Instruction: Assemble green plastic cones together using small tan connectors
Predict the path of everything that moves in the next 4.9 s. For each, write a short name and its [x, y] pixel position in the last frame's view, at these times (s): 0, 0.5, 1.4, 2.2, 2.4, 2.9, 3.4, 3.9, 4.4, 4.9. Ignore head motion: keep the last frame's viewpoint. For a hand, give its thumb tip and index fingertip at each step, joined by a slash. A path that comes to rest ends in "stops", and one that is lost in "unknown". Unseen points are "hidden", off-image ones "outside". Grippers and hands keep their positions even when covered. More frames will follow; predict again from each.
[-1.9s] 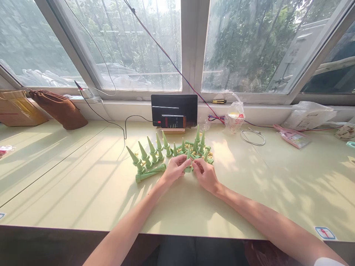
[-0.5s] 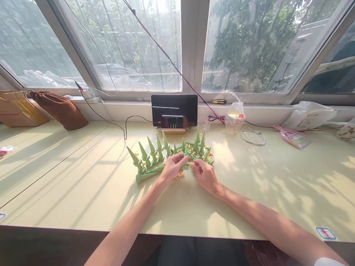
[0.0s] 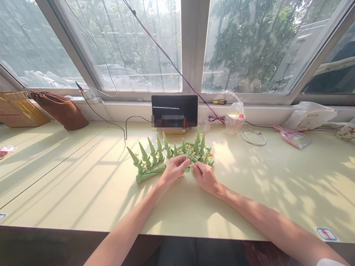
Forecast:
right hand: [194, 166]/[194, 173] [192, 167]/[190, 164] [192, 168]/[191, 168] [193, 166]/[190, 161] [193, 167]/[190, 162] [194, 166]/[190, 164] [194, 166]/[191, 167] [194, 167]/[193, 171] [193, 167]/[192, 164] [194, 169]/[192, 165]

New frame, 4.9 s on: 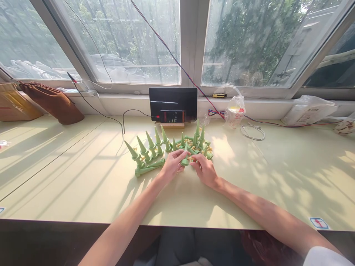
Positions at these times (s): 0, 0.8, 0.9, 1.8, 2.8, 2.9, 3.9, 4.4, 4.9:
left hand: [188, 151]/[190, 156] [193, 156]/[194, 159] [191, 154]/[191, 159] [189, 153]/[190, 158] [191, 156]/[194, 156] [191, 156]/[194, 155] [188, 151]/[189, 157] [191, 153]/[193, 158] [194, 158]/[196, 157]
right hand: [192, 163]/[191, 160] [195, 159]/[197, 168] [194, 159]/[193, 161] [192, 162]/[186, 159] [194, 164]/[191, 167] [194, 164]/[192, 167] [192, 163]/[187, 159] [193, 163]/[190, 164] [194, 160]/[197, 169]

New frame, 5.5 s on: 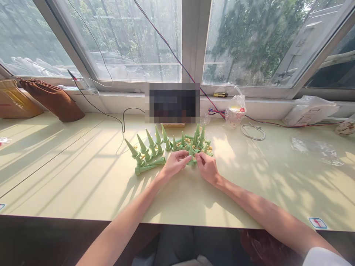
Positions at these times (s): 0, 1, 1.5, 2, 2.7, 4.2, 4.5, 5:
left hand: [194, 156]/[193, 159] [191, 155]/[192, 156] [191, 157]/[193, 154] [189, 152]/[188, 154] [190, 153]/[189, 154] [193, 156]/[197, 154] stops
right hand: [197, 155]/[197, 163] [194, 161]/[191, 164] [195, 160]/[195, 167] [191, 162]/[189, 158] [194, 162]/[191, 161] [191, 162]/[194, 166] stops

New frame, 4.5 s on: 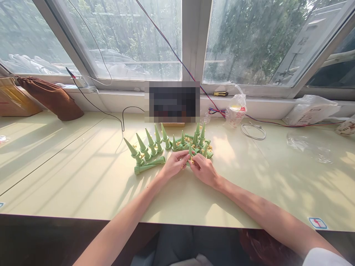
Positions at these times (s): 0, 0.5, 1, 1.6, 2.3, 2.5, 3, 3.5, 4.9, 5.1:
green plastic cone: [190, 156] [190, 156] [189, 156] [187, 155] [177, 162] [177, 169] [175, 174] stops
left hand: [192, 156]/[197, 154] [192, 155]/[197, 154] [191, 153]/[195, 155] [188, 151]/[193, 151] [180, 153]/[175, 147] [180, 160]/[175, 150] [178, 164]/[178, 164] [174, 155]/[176, 156] [178, 154]/[181, 156] [179, 155]/[182, 157]
right hand: [191, 161]/[193, 166] [191, 161]/[193, 166] [190, 162]/[192, 165] [188, 163]/[190, 164] [194, 157]/[196, 163] [192, 158]/[197, 166] [192, 159]/[198, 167] [191, 160]/[193, 165] [187, 169]/[185, 172] [187, 168]/[186, 171]

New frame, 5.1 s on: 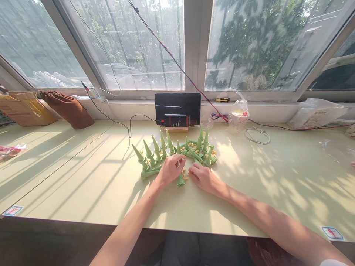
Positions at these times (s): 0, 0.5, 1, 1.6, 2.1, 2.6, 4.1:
small tan connector: [188, 174] [190, 164] [190, 164] [194, 161] stops
left hand: [184, 160]/[187, 162] [188, 163]/[185, 172] [188, 162]/[186, 171] [187, 161]/[180, 171] [189, 165]/[177, 175] stops
right hand: [192, 173]/[191, 176] [193, 168]/[191, 168] [193, 167]/[191, 166] [197, 163]/[195, 163] stops

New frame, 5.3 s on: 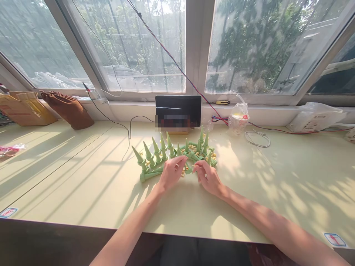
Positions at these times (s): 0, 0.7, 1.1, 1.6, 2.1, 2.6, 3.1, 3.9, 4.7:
left hand: [186, 160]/[189, 162] [187, 161]/[192, 157] [183, 157]/[186, 155] [184, 158]/[187, 156] [186, 159]/[188, 154] [188, 159]/[187, 155] [189, 159]/[188, 154] [190, 161]/[191, 158] [191, 162]/[191, 158]

